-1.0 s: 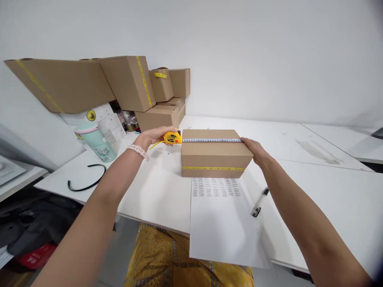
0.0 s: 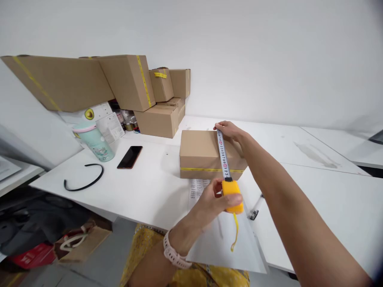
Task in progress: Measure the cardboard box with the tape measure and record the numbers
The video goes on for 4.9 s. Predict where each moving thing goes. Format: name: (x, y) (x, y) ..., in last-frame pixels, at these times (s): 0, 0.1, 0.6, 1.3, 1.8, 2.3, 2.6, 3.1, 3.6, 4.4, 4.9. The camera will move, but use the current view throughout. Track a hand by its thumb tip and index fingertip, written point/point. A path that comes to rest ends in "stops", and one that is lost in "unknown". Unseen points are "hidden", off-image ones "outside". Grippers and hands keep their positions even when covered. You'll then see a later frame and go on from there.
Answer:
yellow tape measure: (232, 195) (234, 189) (237, 190) (177, 176) (199, 180) (214, 200) (217, 199) (216, 200) (210, 211) (199, 271) (179, 222)
cardboard box with yellow tape stripe: (209, 154) (209, 154) (209, 154) (213, 154) (214, 145) (213, 141) (212, 140) (212, 141) (212, 144) (209, 149) (209, 149)
left hand: (246, 199)/(234, 188) (247, 185)/(234, 181) (250, 182)/(236, 180) (184, 176)/(178, 167) (207, 191)/(199, 169) (224, 214)/(216, 192) (226, 215)/(217, 191) (225, 214)/(216, 189) (218, 230)/(209, 197) outside/(203, 245) (181, 248)/(181, 203)
right hand: (214, 128)/(219, 131) (213, 129)/(218, 132) (219, 132)/(219, 136) (246, 143)/(241, 141) (238, 126)/(232, 130) (232, 128)/(221, 119) (229, 127)/(218, 120) (231, 126)/(219, 120) (225, 128)/(223, 122) (273, 200)/(268, 202) (242, 210)/(241, 212)

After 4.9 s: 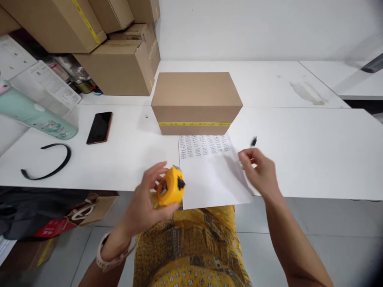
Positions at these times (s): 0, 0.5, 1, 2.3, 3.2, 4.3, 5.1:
yellow tape measure: (171, 187) (152, 154) (148, 154) stops
black and white pen: (252, 147) (255, 154) (270, 162) (249, 143) stops
left hand: (176, 208)/(170, 169) (154, 161)/(153, 144) (222, 187)/(221, 165) (225, 181)/(223, 163) stops
right hand: (235, 162)/(233, 164) (254, 147)/(251, 143) (257, 146)/(251, 154) (222, 146)/(231, 151) stops

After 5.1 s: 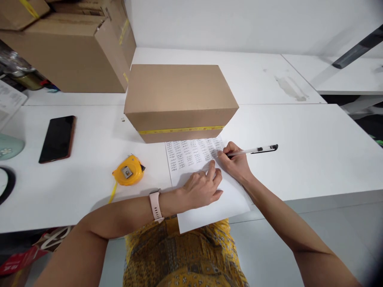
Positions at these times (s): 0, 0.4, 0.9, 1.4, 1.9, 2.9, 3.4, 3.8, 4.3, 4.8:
yellow tape measure: (128, 171) (128, 171) (128, 171) (128, 171) (128, 171) (128, 171) (128, 171) (128, 171) (143, 182) (185, 263)
black and white pen: (248, 151) (249, 152) (250, 150) (250, 150) (250, 150) (250, 150) (261, 155) (236, 154) (247, 164) (266, 181)
left hand: (219, 191)/(216, 170) (220, 191)/(216, 170) (220, 191)/(216, 170) (220, 191)/(217, 170) (220, 190)/(217, 170) (220, 190)/(217, 170) (219, 190)/(217, 170) (200, 182)/(199, 169) (156, 186)/(145, 166) (186, 272)/(183, 217)
right hand: (218, 153)/(227, 157) (218, 153)/(227, 157) (219, 153)/(227, 157) (220, 153)/(228, 156) (220, 153)/(228, 156) (220, 153)/(228, 156) (237, 142)/(241, 143) (247, 148)/(237, 136) (256, 152)/(247, 145) (234, 235)/(229, 235)

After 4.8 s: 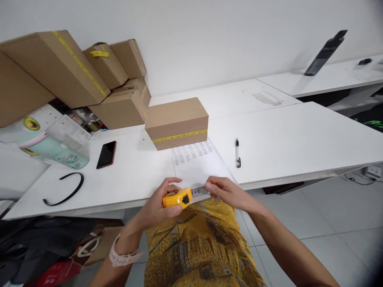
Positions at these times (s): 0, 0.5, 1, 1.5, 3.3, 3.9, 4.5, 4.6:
yellow tape measure: (178, 199) (123, 122) (133, 117) (132, 117) (181, 142) (141, 145) (172, 157) (181, 161)
cardboard box with yellow tape stripe: (177, 124) (177, 124) (177, 124) (177, 124) (177, 124) (176, 124) (180, 114) (179, 114)
left hand: (180, 206)/(180, 182) (122, 115)/(124, 115) (134, 111)/(137, 112) (134, 109)/(138, 113) (184, 130)/(192, 139) (139, 139)/(144, 139) (175, 157)/(175, 150) (187, 162)/(186, 156)
right hand: (207, 182)/(212, 193) (208, 101)/(209, 106) (195, 107)/(200, 108) (195, 107)/(201, 111) unknown

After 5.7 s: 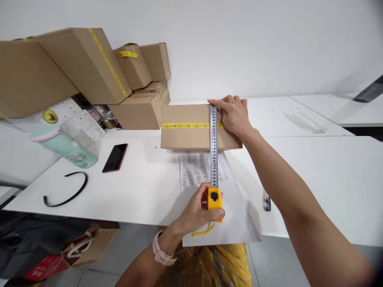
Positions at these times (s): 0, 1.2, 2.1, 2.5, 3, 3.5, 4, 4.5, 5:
yellow tape measure: (214, 203) (218, 274) (148, 188) (141, 187) stops
cardboard box with yellow tape stripe: (201, 128) (196, 137) stops
black and white pen: (266, 199) (266, 199) (269, 190) (289, 204) (258, 172) (259, 168) (258, 172) stops
left hand: (226, 214)/(217, 195) outside/(223, 237) (154, 191)/(152, 176) (223, 236)/(221, 202) (236, 224)/(228, 194) (236, 220)/(231, 194) (235, 218)/(231, 193) stops

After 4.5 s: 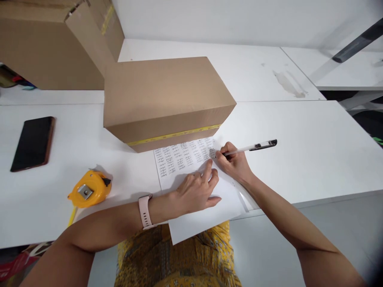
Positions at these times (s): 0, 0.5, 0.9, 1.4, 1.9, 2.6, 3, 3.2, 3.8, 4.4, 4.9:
right hand: (213, 154)/(223, 157) (214, 152)/(224, 157) (216, 152)/(224, 157) (216, 152)/(224, 157) (219, 151)/(226, 156) (217, 151)/(226, 156) (218, 151)/(226, 156) (219, 150)/(227, 155) (220, 151)/(227, 155) (220, 150)/(228, 155) (247, 139)/(237, 131)

